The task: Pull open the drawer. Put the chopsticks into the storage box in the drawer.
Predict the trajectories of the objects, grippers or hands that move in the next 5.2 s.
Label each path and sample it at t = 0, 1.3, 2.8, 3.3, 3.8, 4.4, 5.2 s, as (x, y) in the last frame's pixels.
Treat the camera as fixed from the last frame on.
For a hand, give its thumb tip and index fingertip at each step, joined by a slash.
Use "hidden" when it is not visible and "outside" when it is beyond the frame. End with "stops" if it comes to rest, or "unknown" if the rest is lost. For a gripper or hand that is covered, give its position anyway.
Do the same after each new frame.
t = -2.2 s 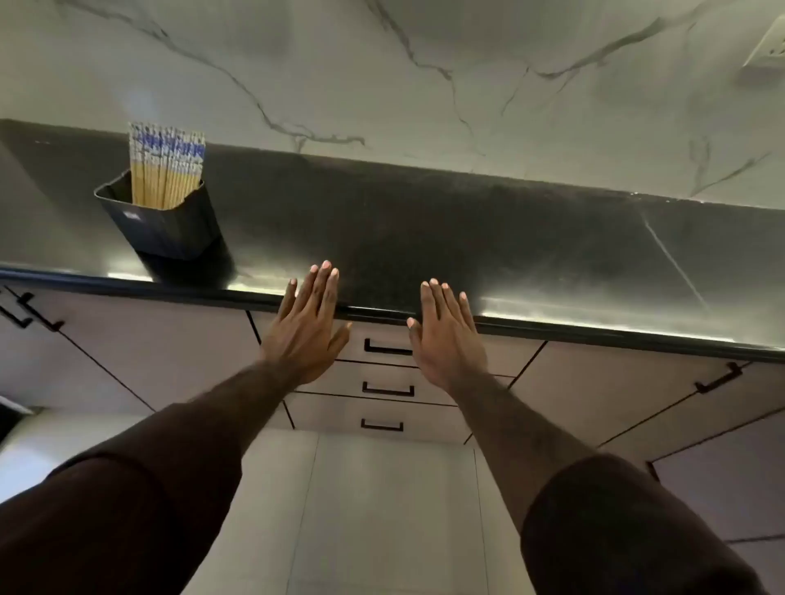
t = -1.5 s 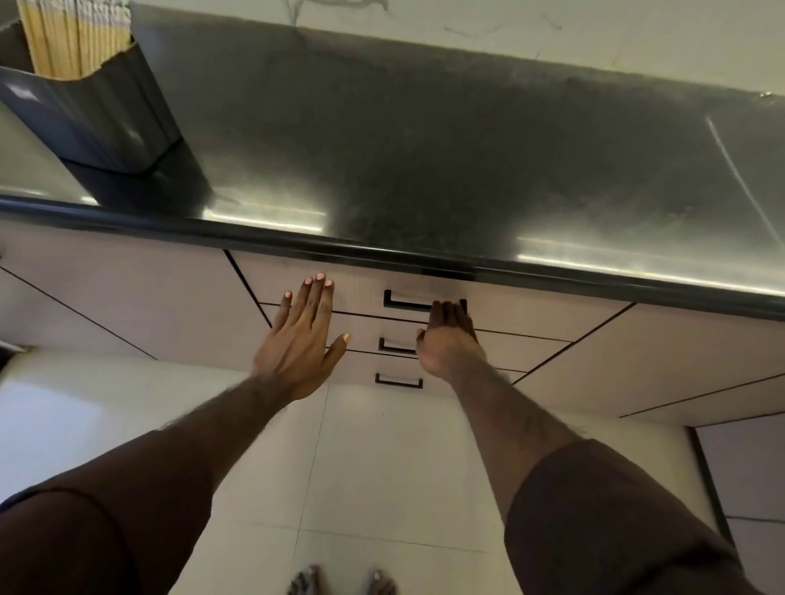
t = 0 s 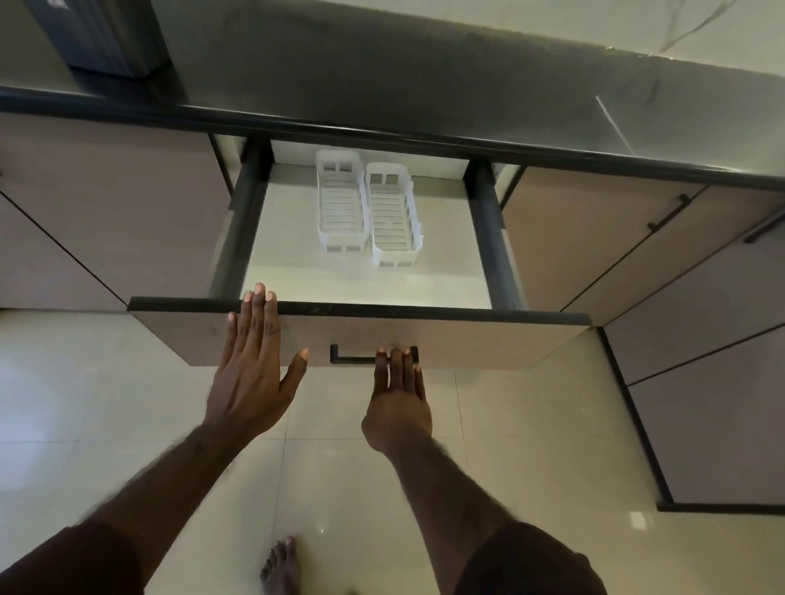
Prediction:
kitchen drawer with black handle: (370, 260) (368, 286) stops
bunch of blue-patterned wooden chopsticks: hidden hidden outside outside outside outside (107, 79)
left hand: (307, 350)/(272, 296) (220, 103)/outside outside outside outside outside (71, 3)/(89, 10)
right hand: (374, 406)/(388, 346) (294, 80)/(311, 47) outside outside outside outside (80, 111)/(73, 120)

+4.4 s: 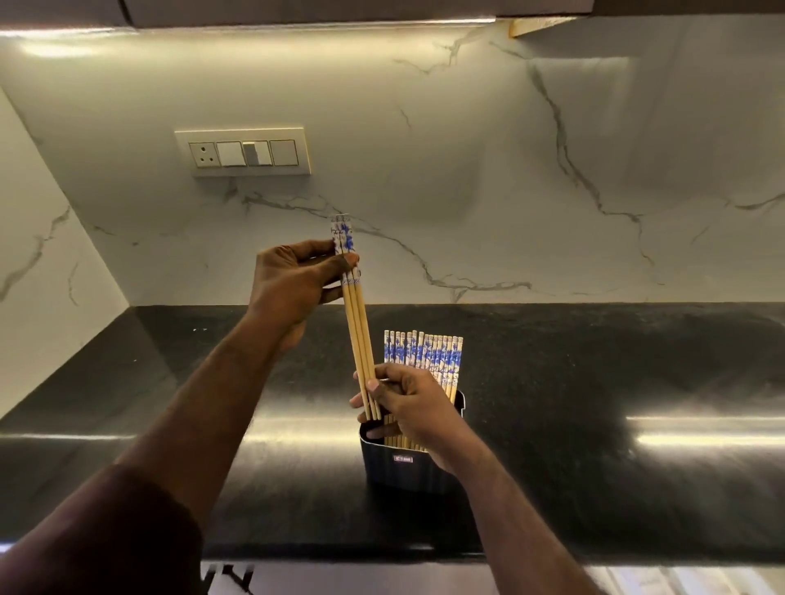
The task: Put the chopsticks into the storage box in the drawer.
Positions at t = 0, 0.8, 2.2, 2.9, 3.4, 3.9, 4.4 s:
bunch of blue-patterned wooden chopsticks: (357, 319) outside outside outside stops
left hand: (353, 258)/(349, 248) outside outside outside (588, 477)/(584, 426) (388, 361)/(369, 341) (392, 364)/(392, 355)
right hand: (372, 381)/(358, 379) outside outside outside (623, 485)/(615, 468) (407, 401)/(409, 380) (391, 406)/(391, 389)

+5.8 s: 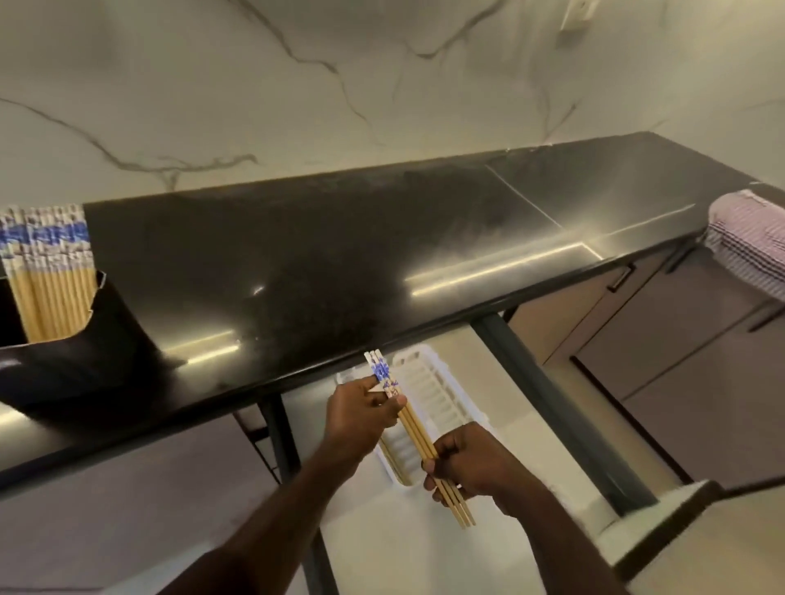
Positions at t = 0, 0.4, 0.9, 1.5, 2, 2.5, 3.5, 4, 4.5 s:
bunch of blue-patterned wooden chopsticks: (418, 437) (404, 429) (386, 429) stops
bunch of blue-patterned wooden chopsticks: hidden hidden hidden hidden hidden outside outside (194, 269) (436, 440)
left hand: (402, 399)/(401, 389) (394, 405)/(387, 399) (377, 401)/(372, 386) (383, 390)/(386, 380) (171, 230)/(166, 202) outside outside (184, 176)/(182, 155) (413, 397)/(413, 391)
right hand: (437, 469)/(431, 478) (408, 448)/(410, 454) (388, 434)/(395, 429) (393, 389)/(401, 383) (205, 242)/(207, 230) outside/(1, 253) outside (249, 360)/(246, 361) (474, 507)/(459, 515)

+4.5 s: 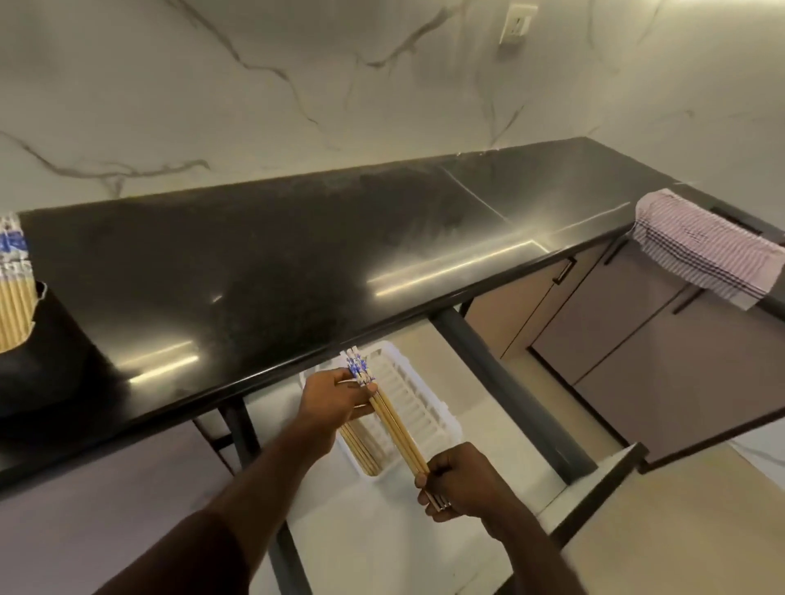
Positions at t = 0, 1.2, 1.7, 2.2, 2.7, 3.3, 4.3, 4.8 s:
bunch of blue-patterned wooden chopsticks: (394, 426) (359, 422) (361, 422) (367, 419) stops
left hand: (373, 389)/(372, 383) (348, 413)/(348, 381) (360, 410)/(349, 384) (363, 402)/(354, 392) (347, 338)/(341, 298) outside outside outside
right hand: (432, 485)/(418, 494) (370, 433)/(377, 428) (368, 444)/(378, 429) (388, 417)/(386, 409) (365, 337)/(371, 320) outside outside outside

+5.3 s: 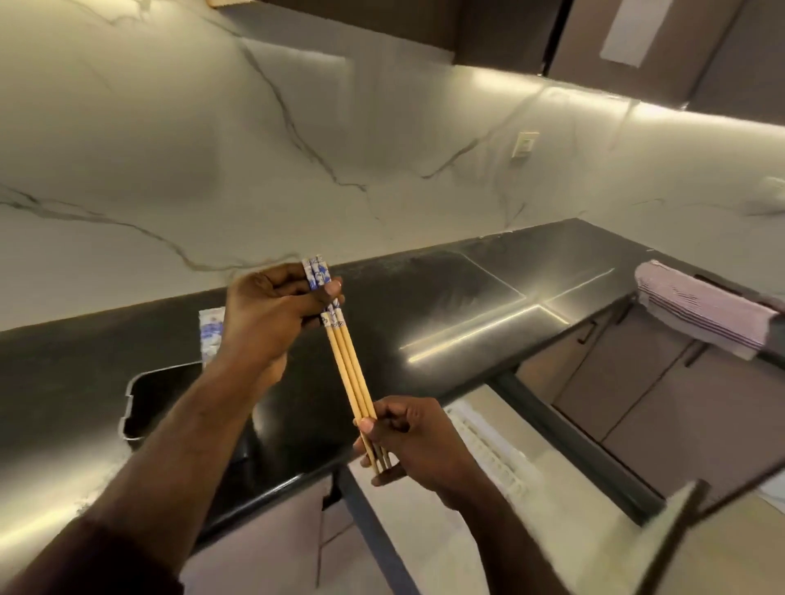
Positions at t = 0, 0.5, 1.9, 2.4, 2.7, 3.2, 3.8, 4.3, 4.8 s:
bunch of blue-patterned wooden chopsticks: (348, 364) (564, 470) (482, 469) (489, 468) stops
left hand: (338, 289)/(331, 269) (538, 405)/(530, 401) (478, 464)/(473, 460) (489, 451)/(486, 457) (504, 428)/(496, 433) (475, 405)/(468, 376) (191, 369)/(189, 333) (192, 332)/(188, 306) (209, 329)/(201, 303)
right hand: (363, 420)/(355, 422) (578, 511)/(577, 519) (497, 475)/(500, 475) (506, 467)/(505, 464) (525, 443)/(516, 432) (506, 415)/(497, 401) (222, 396)/(215, 384) (208, 370)/(206, 357) (208, 368)/(205, 348)

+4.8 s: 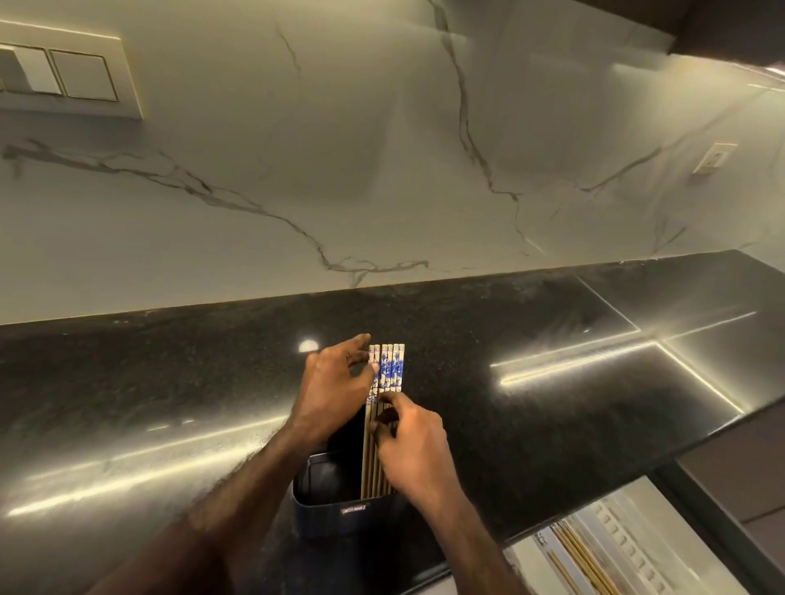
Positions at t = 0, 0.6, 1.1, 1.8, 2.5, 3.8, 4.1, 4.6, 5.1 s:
bunch of blue-patterned wooden chopsticks: (370, 420) (363, 420) (387, 329) outside outside (652, 549) (637, 554) (628, 570) (626, 569)
left hand: (372, 366)/(363, 332) (372, 367)/(369, 345) (411, 243)/(407, 218) outside outside (655, 509)/(636, 489) (644, 525)/(608, 491) (623, 552)/(607, 512) (624, 554)/(607, 518)
right hand: (374, 420)/(371, 393) (366, 413)/(366, 387) (384, 397)/(369, 387) outside outside outside outside/(663, 591) (652, 591)/(647, 580) (650, 591)/(647, 569)

